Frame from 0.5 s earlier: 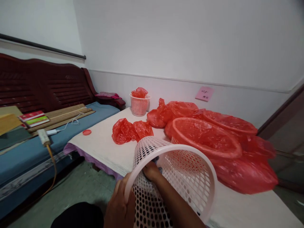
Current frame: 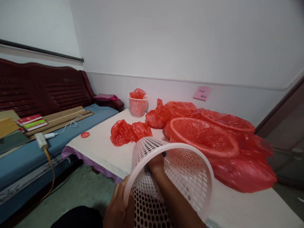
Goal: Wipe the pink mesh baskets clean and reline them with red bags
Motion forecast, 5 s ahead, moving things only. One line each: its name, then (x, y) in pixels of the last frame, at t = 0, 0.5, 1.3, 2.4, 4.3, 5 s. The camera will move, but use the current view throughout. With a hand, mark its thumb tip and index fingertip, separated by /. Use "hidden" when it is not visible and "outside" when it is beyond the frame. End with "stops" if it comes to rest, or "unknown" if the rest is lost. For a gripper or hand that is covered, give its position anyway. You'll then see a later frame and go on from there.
pink mesh basket: (166, 181) (169, 180) (166, 187) (163, 187) (168, 192) (164, 191)
gray cleaning cloth: (153, 166) (155, 165) (146, 168) (160, 203) hidden (145, 186)
left hand: (130, 192)/(133, 176) (133, 191)/(134, 175) (130, 193)/(131, 177) (124, 182)/(125, 170) (130, 201)/(132, 189) (126, 181)/(129, 171)

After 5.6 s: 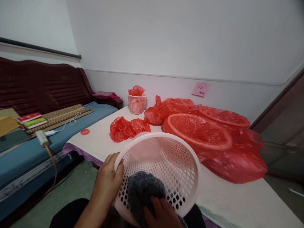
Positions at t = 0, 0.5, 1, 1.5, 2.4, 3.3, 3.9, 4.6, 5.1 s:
pink mesh basket: (157, 174) (157, 164) (157, 177) (157, 177) (161, 181) (151, 175) (161, 173) (165, 178) (159, 175)
gray cleaning cloth: (144, 193) (139, 177) (149, 181) (138, 171) (149, 177) (142, 189) (136, 177) (147, 164) (147, 189)
left hand: (122, 161)/(126, 155) (129, 175)/(126, 169) (125, 182)/(126, 173) (126, 184)/(128, 175) (125, 180)/(127, 172) (123, 160)/(123, 158) (129, 187)/(131, 183) (136, 199)/(139, 200) (128, 191)/(129, 194)
right hand: (148, 210)/(145, 207) (139, 213)/(135, 188) (159, 203)/(150, 196) (141, 181)/(136, 175) (154, 195)/(149, 192) (150, 211)/(144, 203) (138, 205)/(133, 186) (146, 162)/(143, 155) (156, 209)/(153, 208)

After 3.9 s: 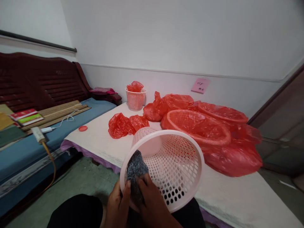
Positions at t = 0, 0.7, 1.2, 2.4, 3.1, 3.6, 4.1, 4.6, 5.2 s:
pink mesh basket: (160, 167) (164, 173) (158, 170) (159, 174) (162, 178) (164, 180) (157, 179) (158, 166) (160, 173)
gray cleaning cloth: (136, 172) (147, 159) (146, 183) (139, 171) (139, 178) (142, 179) (150, 197) (142, 182) (149, 179)
left hand: (129, 182)/(130, 178) (136, 193)/(138, 194) (128, 185)/(129, 188) (126, 185)/(126, 190) (128, 187)/(126, 195) (126, 182)/(124, 187) (118, 163)/(115, 171) (124, 168)/(122, 175) (124, 183)/(127, 183)
right hand: (137, 199)/(132, 181) (145, 158)/(142, 151) (155, 202)/(152, 201) (142, 184)/(137, 178) (141, 184)/(134, 174) (148, 206)/(140, 190) (157, 215)/(154, 212) (146, 210)/(143, 195) (159, 200)/(152, 193)

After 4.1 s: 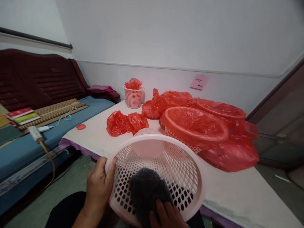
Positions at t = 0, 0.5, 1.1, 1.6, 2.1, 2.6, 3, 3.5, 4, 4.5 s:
pink mesh basket: (154, 175) (156, 163) (158, 170) (161, 173) (164, 175) (163, 176) (161, 174) (151, 168) (136, 164) (143, 175)
gray cleaning cloth: (148, 193) (140, 179) (147, 176) (138, 165) (148, 160) (154, 172) (150, 187) (154, 177) (154, 173) (163, 172)
left hand: (115, 161)/(112, 168) (121, 165)/(120, 173) (122, 180)/(124, 180) (127, 185)/(130, 188) (127, 188)/(131, 195) (126, 183)/(128, 189) (122, 173)/(124, 175) (121, 186)/(124, 179) (112, 171)/(103, 148) (164, 137)/(156, 137)
right hand: (155, 210)/(152, 208) (144, 206)/(141, 191) (157, 196)/(150, 189) (138, 175)/(133, 162) (149, 170)/(144, 162) (162, 189)/(157, 188) (157, 206)/(155, 206) (160, 194)/(156, 187) (153, 193)/(155, 191) (163, 184)/(164, 183)

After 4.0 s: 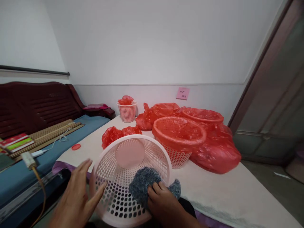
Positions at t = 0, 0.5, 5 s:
pink mesh basket: (131, 177) (135, 185) hidden
gray cleaning cloth: (148, 184) (156, 182) hidden
left hand: (105, 182)/(97, 162) (148, 146)/(143, 147) unknown
right hand: (147, 205)/(150, 202) (157, 194)/(157, 192) unknown

